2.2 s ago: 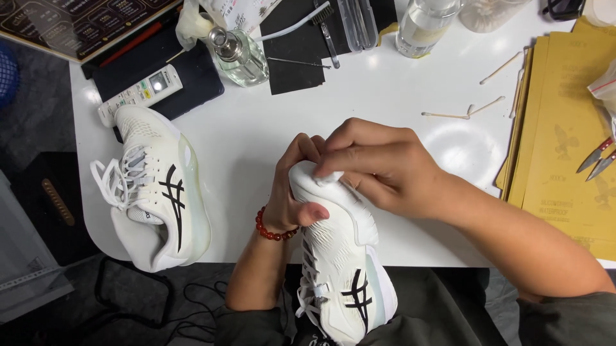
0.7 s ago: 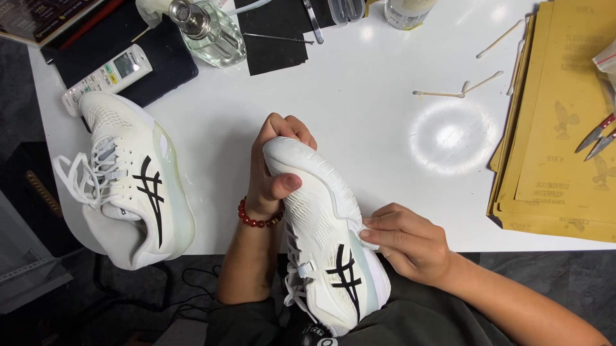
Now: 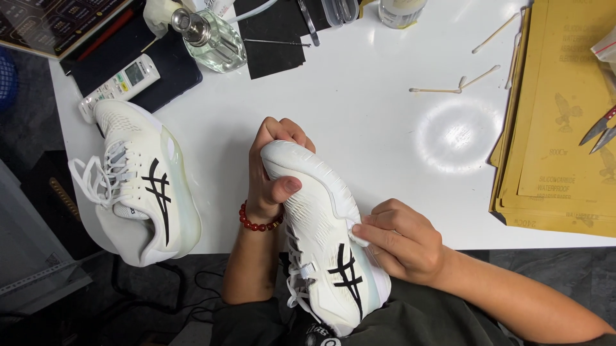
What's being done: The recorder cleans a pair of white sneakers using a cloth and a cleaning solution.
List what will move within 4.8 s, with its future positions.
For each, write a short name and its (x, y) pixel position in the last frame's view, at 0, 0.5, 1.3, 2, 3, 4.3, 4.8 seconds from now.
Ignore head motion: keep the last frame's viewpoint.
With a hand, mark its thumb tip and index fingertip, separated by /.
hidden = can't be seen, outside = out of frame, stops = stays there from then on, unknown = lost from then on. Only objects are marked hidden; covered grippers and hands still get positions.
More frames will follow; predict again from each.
small white cleaning cloth: (358, 235) (352, 230) (356, 223) (358, 224) (340, 197) (355, 214) (360, 232)
left hand: (300, 180)/(291, 146) (296, 178)/(286, 146) (288, 180)/(281, 145) (285, 185)/(276, 149) (293, 195)/(286, 157) (304, 189)/(298, 157) (294, 187)/(290, 158)
right hand: (364, 239)/(355, 225) (363, 232)/(351, 217) (366, 225)/(355, 214) (362, 229)/(355, 220) (342, 200)/(333, 189) (366, 213)/(351, 198) (366, 233)/(354, 219)

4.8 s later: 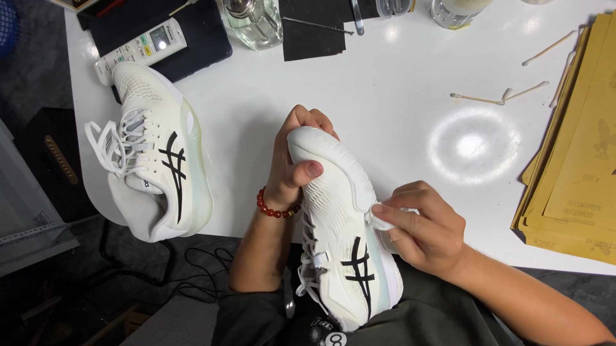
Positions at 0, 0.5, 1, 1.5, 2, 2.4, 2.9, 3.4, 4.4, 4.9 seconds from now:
white sneaker with black stripes: (344, 229) (351, 228) (348, 209) (346, 208) (347, 209) (350, 217) (336, 215) (327, 216) (333, 213) (335, 215)
small white cleaning cloth: (382, 219) (398, 231) (403, 235) (406, 235) (373, 244) (412, 217) (369, 217) (359, 225) (371, 202) (364, 200)
left hand: (323, 163)/(318, 133) (332, 177)/(320, 128) (345, 213)/(271, 124) (342, 214)/(273, 123) (344, 215)/(278, 129) (337, 211)/(275, 123) (332, 204)/(265, 117) (316, 190)/(254, 117) (325, 201)/(251, 120) (327, 194)/(254, 116)
right hand: (387, 221)/(378, 205) (402, 239)/(394, 221) (401, 242)/(398, 225) (402, 244)/(402, 223) (373, 255)/(374, 226) (409, 221)/(411, 203) (367, 223)/(362, 205) (366, 235)/(357, 215) (372, 206)/(365, 195) (362, 207)/(361, 196)

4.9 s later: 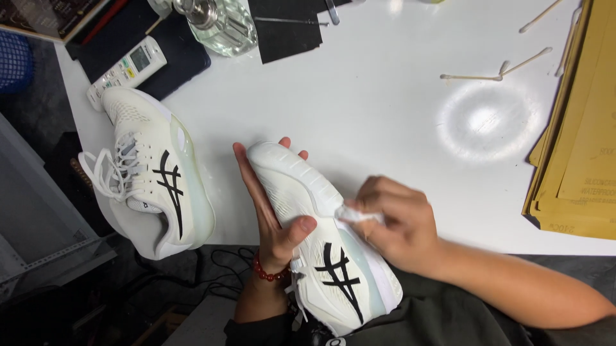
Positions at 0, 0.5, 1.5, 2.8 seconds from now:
white sneaker with black stripes: (323, 235) (323, 232) (322, 229) (322, 196)
small white cleaning cloth: (354, 215) (355, 238) (354, 237) (359, 190)
left hand: (310, 218)/(235, 146) (308, 210)/(241, 143) (305, 208)/(243, 140) (300, 162)/(244, 96)
right hand: (352, 223)/(351, 211) (364, 248)/(350, 226) (362, 240)/(350, 227) (369, 192)/(357, 183)

